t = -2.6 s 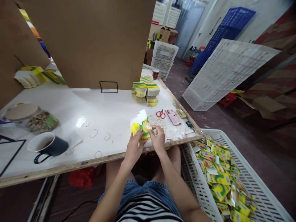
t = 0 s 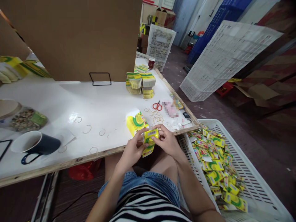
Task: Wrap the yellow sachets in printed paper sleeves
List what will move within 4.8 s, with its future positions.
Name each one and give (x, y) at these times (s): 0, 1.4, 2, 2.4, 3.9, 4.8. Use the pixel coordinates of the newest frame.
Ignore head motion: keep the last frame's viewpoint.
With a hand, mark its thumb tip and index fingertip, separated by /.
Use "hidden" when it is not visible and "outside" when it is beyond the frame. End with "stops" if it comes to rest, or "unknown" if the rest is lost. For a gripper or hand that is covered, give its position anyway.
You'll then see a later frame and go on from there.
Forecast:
yellow-green printed paper sleeve: (149, 142) (154, 139) (153, 148) (155, 147) hidden hidden
yellow-green printed paper sleeve: (138, 121) (138, 121) (138, 121) (138, 121) (138, 121) (130, 121)
left hand: (149, 144)/(148, 130) (152, 145)/(150, 132) (153, 148)/(152, 130) (154, 146)/(151, 130) (139, 136)/(142, 130) (133, 129)/(132, 122)
right hand: (152, 138)/(151, 130) (160, 137)/(160, 136) (159, 135)/(158, 134) (157, 136)/(157, 131) (147, 132)/(141, 133) (137, 123)/(134, 125)

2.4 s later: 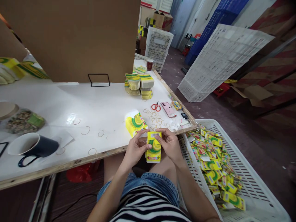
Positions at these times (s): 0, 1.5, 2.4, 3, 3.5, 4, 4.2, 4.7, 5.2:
yellow-green printed paper sleeve: (137, 121) (137, 121) (133, 122) (137, 121) (139, 136) (141, 135) (140, 134) (141, 144) (140, 144)
left hand: (153, 146)/(150, 131) (138, 136)/(141, 131) (132, 130)/(131, 123) (138, 135)/(135, 124) (138, 143)/(143, 134) (141, 143)/(141, 134) (135, 138)/(140, 131) (139, 139)/(146, 133) (142, 142)/(147, 134)
right hand: (156, 137)/(156, 132) (146, 133)/(140, 134) (136, 124)/(133, 126) (139, 119)/(140, 119) (142, 130)/(141, 133) (146, 134)/(146, 130) (150, 132)/(148, 130) (144, 140)/(141, 135) (146, 139)/(146, 138)

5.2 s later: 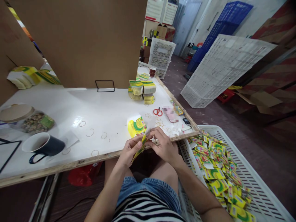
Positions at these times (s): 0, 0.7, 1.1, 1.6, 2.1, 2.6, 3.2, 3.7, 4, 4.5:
yellow-green printed paper sleeve: (141, 145) (143, 142) (148, 142) (150, 147) (151, 147) (151, 146) (154, 150) (154, 148) (166, 140) hidden
left hand: (143, 143)/(148, 136) (141, 137)/(142, 135) (147, 148)/(145, 133) (149, 147)/(146, 133) (150, 146)/(150, 134) (150, 146)/(149, 133) (154, 146)/(153, 136) (154, 145)/(152, 135) (151, 141)/(149, 132) (141, 138)/(142, 129)
right hand: (147, 141)/(147, 140) (148, 139)/(146, 145) (153, 143)/(152, 136) (156, 138)/(152, 133) (154, 141)/(154, 135) (153, 142)/(154, 135) (158, 140)/(159, 139) (156, 140)/(157, 136) (173, 133)/(172, 132) (143, 127)/(144, 125)

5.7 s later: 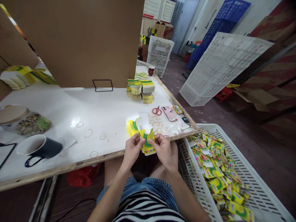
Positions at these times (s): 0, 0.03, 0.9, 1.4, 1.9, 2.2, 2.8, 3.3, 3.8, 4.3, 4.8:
yellow-green printed paper sleeve: (147, 138) (147, 138) (154, 152) (153, 147) (153, 148) (156, 150) (219, 133) hidden hidden hidden hidden
yellow-green printed paper sleeve: hidden hidden (138, 125) (138, 125) (138, 125) (138, 125) (138, 125) (140, 123) (144, 141) (147, 137) (152, 149)
left hand: (146, 139)/(145, 137) (146, 139)/(145, 137) (153, 154)/(149, 139) (153, 149)/(150, 136) (153, 148)/(150, 135) (153, 145)/(153, 138) (143, 137)/(144, 130) (139, 135)/(138, 130) (141, 144)/(147, 136) (145, 137)/(140, 132) (150, 149)/(146, 138)
right hand: (149, 140)/(152, 141) (148, 140)/(152, 141) (157, 140)/(156, 143) (157, 141)/(154, 136) (156, 140)/(154, 135) (159, 140)/(159, 138) (193, 129)/(192, 128) (147, 127)/(147, 127) (149, 139)/(150, 138) (149, 140)/(152, 141) (154, 139)/(153, 141)

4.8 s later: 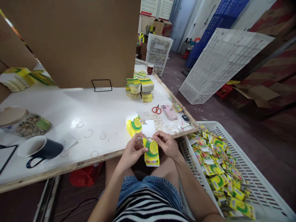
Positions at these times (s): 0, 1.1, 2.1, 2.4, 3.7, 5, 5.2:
yellow-green printed paper sleeve: (136, 124) (136, 124) (136, 124) (138, 123) (147, 142) (151, 146) (151, 148)
left hand: (150, 148)/(145, 137) (153, 145)/(150, 133) (144, 138)/(145, 129) (143, 138)/(142, 128) (146, 143)/(142, 129) (151, 145)/(149, 133) (151, 144)/(149, 132)
right hand: (153, 138)/(152, 140) (153, 141)/(152, 133) (160, 127)/(160, 124) (144, 128)/(144, 127) (152, 140)/(152, 129) (153, 140)/(153, 134) (153, 141)/(152, 134)

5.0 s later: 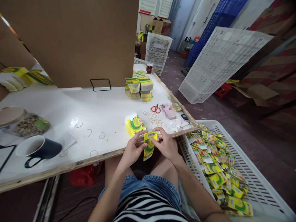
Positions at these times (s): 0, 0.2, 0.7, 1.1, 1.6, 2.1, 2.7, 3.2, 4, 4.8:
yellow-green printed paper sleeve: (149, 146) (150, 147) (170, 135) hidden hidden hidden hidden hidden hidden hidden
yellow-green printed paper sleeve: (136, 123) (136, 123) (136, 123) (136, 124) (141, 133) (142, 138) (147, 148) (148, 144) (153, 149) hidden
left hand: (150, 144)/(148, 132) (150, 144)/(148, 132) (150, 139)/(149, 128) (142, 138)/(142, 128) (135, 133)/(139, 126) (140, 135)/(140, 132) (147, 148)/(143, 137) (148, 144)/(146, 133) (152, 142)/(153, 137) (142, 136)/(143, 130)
right hand: (152, 139)/(152, 133) (152, 140)/(151, 134) (180, 131)/(178, 130) (149, 127)/(149, 125) (147, 134)/(149, 132) (145, 140)/(146, 140) (151, 138)/(150, 136) (153, 136)/(150, 133) (155, 138)/(154, 136) (141, 125)/(140, 123)

